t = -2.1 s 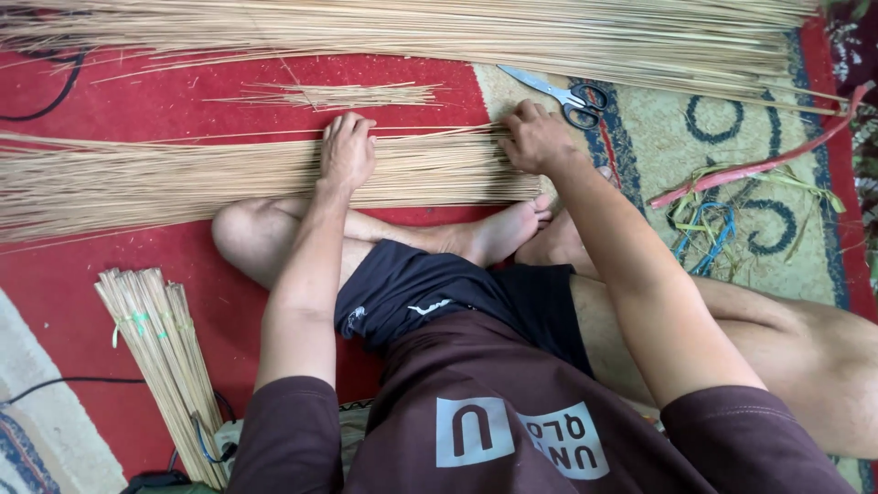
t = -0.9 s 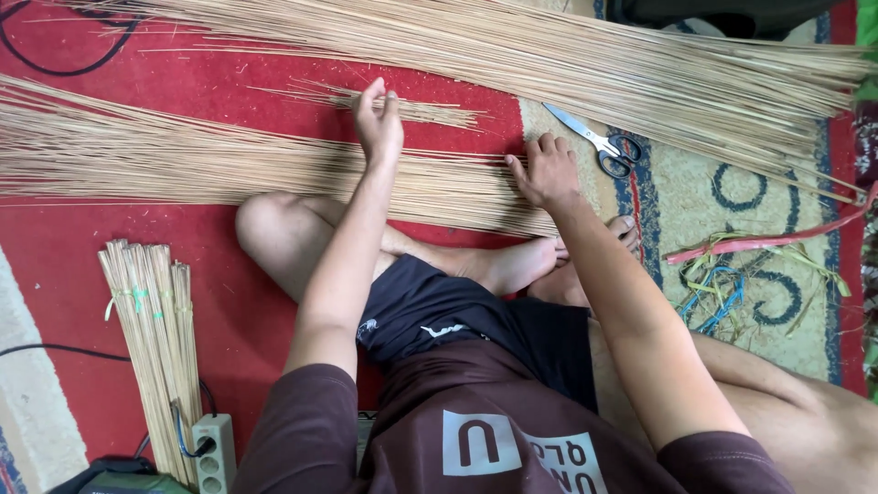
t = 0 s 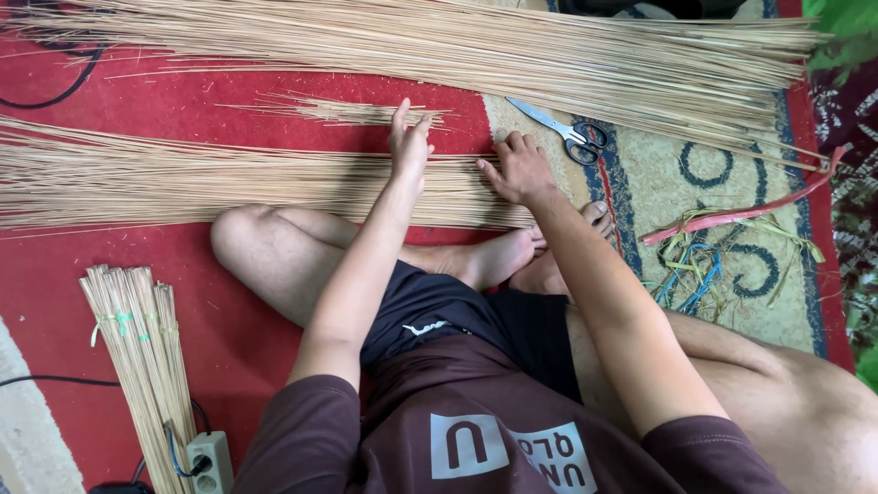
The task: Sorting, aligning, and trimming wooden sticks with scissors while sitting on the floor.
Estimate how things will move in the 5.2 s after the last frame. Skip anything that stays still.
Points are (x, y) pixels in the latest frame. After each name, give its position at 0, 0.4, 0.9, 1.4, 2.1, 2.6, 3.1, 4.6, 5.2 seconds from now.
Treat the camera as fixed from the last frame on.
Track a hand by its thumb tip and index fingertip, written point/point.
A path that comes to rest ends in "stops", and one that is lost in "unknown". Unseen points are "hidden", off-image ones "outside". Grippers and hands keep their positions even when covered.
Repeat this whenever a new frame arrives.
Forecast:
left hand: (428, 115)/(405, 99) (374, 171)/(370, 150) (377, 170)/(372, 149) (370, 166)/(371, 150) (371, 167)/(371, 152) (372, 168)/(371, 152) (363, 164)/(369, 155) (382, 164)/(381, 147) (382, 165)/(380, 147)
right hand: (480, 163)/(497, 151) (514, 145)/(525, 137) (546, 153)/(538, 146) (542, 148)/(535, 146) (524, 152)/(533, 151) (529, 151)/(531, 152) (537, 164)/(521, 158) (545, 157)/(527, 150) (542, 157)/(528, 152)

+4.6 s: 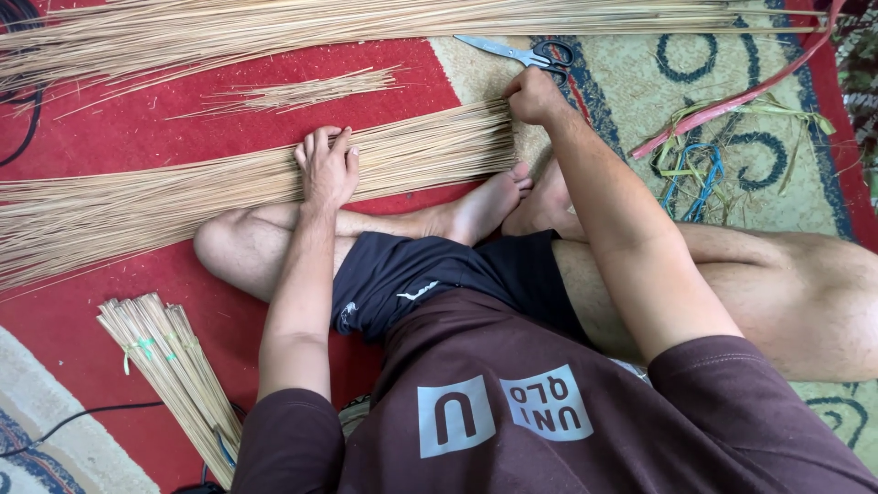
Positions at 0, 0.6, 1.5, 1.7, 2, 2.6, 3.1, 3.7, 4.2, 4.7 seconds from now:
black-handled scissors: (527, 58) (527, 58) (527, 58) (527, 58) (527, 58) (527, 58) (512, 54) (512, 74) (533, 83) (533, 83)
left hand: (355, 150)/(349, 131) (354, 151)/(349, 131) (355, 152)/(347, 133) (354, 152)/(347, 133) (354, 153)/(347, 135) (349, 154)/(341, 135) (348, 156)/(341, 137) (349, 146)/(348, 128) (375, 66)/(364, 35) (384, 62)/(370, 37)
right hand: (526, 103)/(506, 99) (523, 103)/(507, 101) (521, 104)/(512, 109) (520, 107)/(514, 106) (527, 120)/(521, 122) (528, 120)/(532, 125) (512, 68)/(514, 45) (503, 70)/(503, 62) (450, 30)/(436, 8) (443, 42)/(431, 17)

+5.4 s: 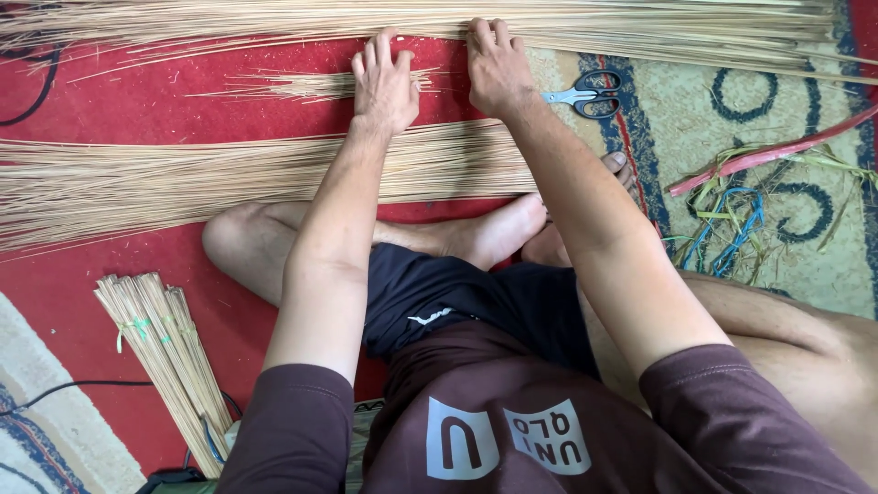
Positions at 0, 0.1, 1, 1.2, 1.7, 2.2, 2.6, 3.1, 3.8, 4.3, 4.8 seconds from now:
single long thin stick: hidden hidden (407, 96) (425, 122) (395, 176) (324, 161) (326, 163) (320, 167) (330, 168) hidden hidden
left hand: (410, 83)/(402, 65) (411, 84)/(403, 65) (448, 109)/(459, 97) (400, 126)/(412, 114) (457, 161)/(464, 149) (418, 153)/(423, 142) (441, 151)/(448, 144) (436, 156)/(442, 151) (432, 161)/(441, 153) (426, 166)/(428, 166) (423, 175)/(426, 162)
right hand: (484, 69)/(480, 35) (486, 70)/(481, 34) (499, 110)/(491, 95) (548, 125)/(548, 119) (487, 159)/(487, 148) (520, 153)/(520, 144) (507, 155)/(504, 149) (551, 158)/(543, 149) (552, 159)/(544, 147) (552, 169)/(546, 162) (564, 160)/(561, 152)

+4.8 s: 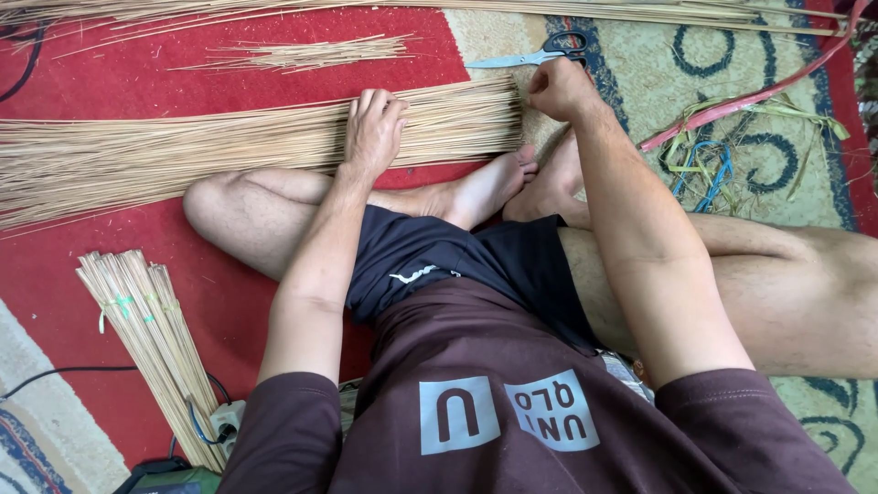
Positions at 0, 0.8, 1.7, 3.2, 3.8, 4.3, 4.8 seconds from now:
single long thin stick: hidden hidden hidden outside (338, 60) (295, 79) (265, 72)
left hand: (401, 119)/(404, 105) (396, 118)/(396, 109) (466, 65)/(469, 60) outside (450, 63)/(450, 64) (434, 80)/(435, 77) (384, 74)/(391, 72)
right hand: (539, 103)/(536, 96) (544, 91)/(540, 89) (564, 69)/(562, 79) outside (469, 68)/(475, 73) (479, 82)/(484, 87) (523, 77)/(526, 80)

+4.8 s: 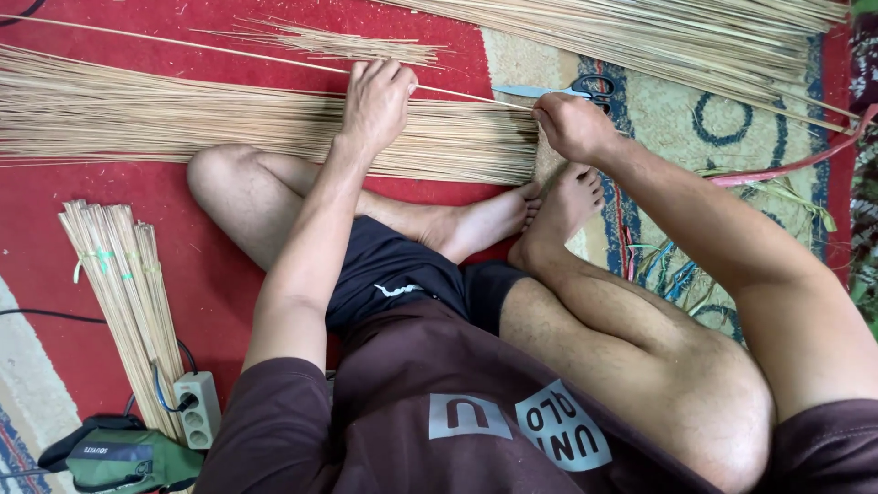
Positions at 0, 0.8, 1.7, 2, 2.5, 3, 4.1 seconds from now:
bundle of long thin sticks: (261, 123) (261, 123) (261, 123) (261, 123) (261, 123) (261, 123) (225, 159)
single long thin stick: (281, 62) (294, 93) hidden hidden hidden hidden hidden
left hand: (403, 86)/(410, 85) (419, 103)/(421, 106) (405, 135)/(407, 131) (413, 142)/(410, 130) (416, 143)/(416, 125) (387, 190)/(408, 104) (387, 172)/(400, 139)
right hand: (540, 113)/(541, 116) (543, 120)/(537, 119) (523, 152)/(526, 148) (527, 144)/(529, 142) (537, 144)/(542, 139) (514, 179)/(513, 100) (506, 188)/(503, 157)

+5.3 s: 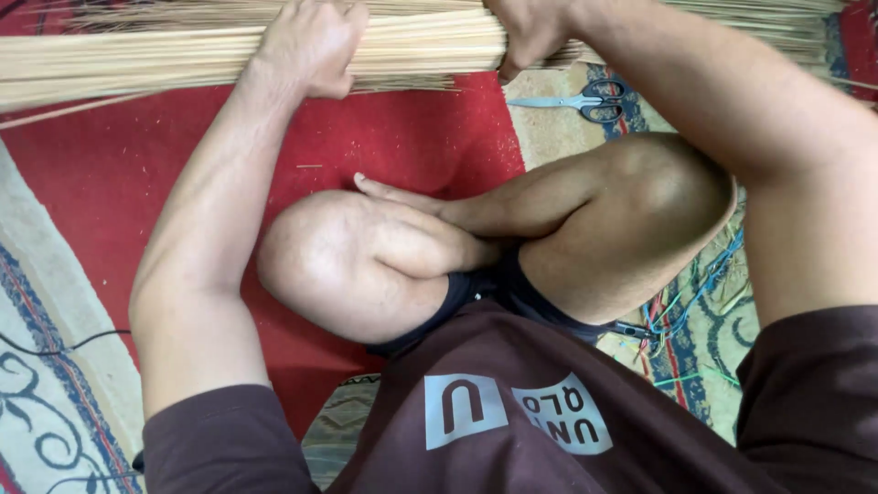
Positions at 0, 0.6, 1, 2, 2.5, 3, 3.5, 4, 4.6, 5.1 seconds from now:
bundle of long thin sticks: (178, 58) (188, 129) (178, 79) (257, 124) (274, 121) (279, 113) (280, 95) (266, 100) (254, 105) (255, 106)
left hand: (335, 60)/(342, 25) (346, 117)/(357, 86) (309, 94)/(315, 68) (374, 137)/(375, 111) (376, 127)/(380, 107) (358, 106)/(362, 91) (361, 95)/(367, 82) (373, 99)/(384, 84) (401, 120)/(414, 83) (414, 100)/(405, 74)
right hand: (516, 91)/(488, 35) (513, 118)/(491, 95) (471, 102)/(455, 71) (474, 121)/(466, 104) (480, 115)/(475, 99) (535, 4)/(515, 33) (537, 18)/(493, 46) (471, 64)/(493, 42) (498, 124)/(502, 75) (489, 80)/(494, 68)

